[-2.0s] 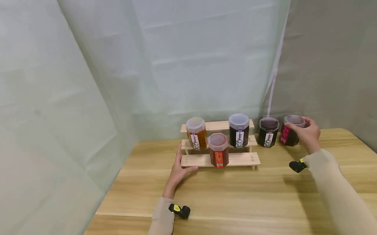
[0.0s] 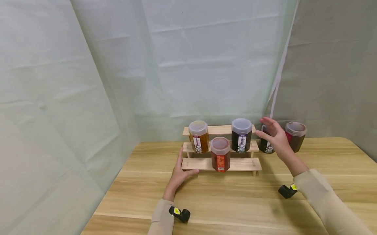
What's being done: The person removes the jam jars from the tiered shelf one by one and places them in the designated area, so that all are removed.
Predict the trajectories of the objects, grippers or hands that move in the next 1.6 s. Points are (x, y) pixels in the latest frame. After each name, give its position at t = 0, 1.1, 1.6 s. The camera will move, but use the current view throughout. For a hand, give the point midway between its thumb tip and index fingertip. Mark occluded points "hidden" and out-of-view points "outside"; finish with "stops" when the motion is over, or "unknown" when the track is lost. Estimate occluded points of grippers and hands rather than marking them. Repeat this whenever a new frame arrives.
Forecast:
right hand: (255, 124) (238, 127) (239, 128)

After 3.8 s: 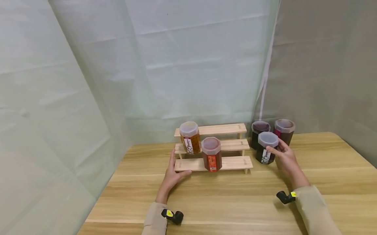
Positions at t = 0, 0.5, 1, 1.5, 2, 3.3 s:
right hand: (266, 141) (266, 138) (275, 129) (240, 128) (203, 125) (178, 126)

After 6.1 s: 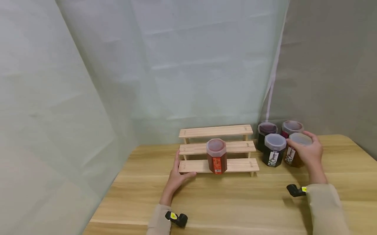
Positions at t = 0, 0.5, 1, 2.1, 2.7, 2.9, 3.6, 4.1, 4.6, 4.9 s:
red jam jar with orange label: (217, 156) (217, 156) (217, 156) (217, 156) (217, 156) (217, 156) (217, 155) (217, 156) (224, 157) (232, 157)
right hand: (291, 136) (290, 134) (290, 134) (297, 127) (272, 123) (255, 127) (211, 146) (205, 144) (212, 145) (221, 145)

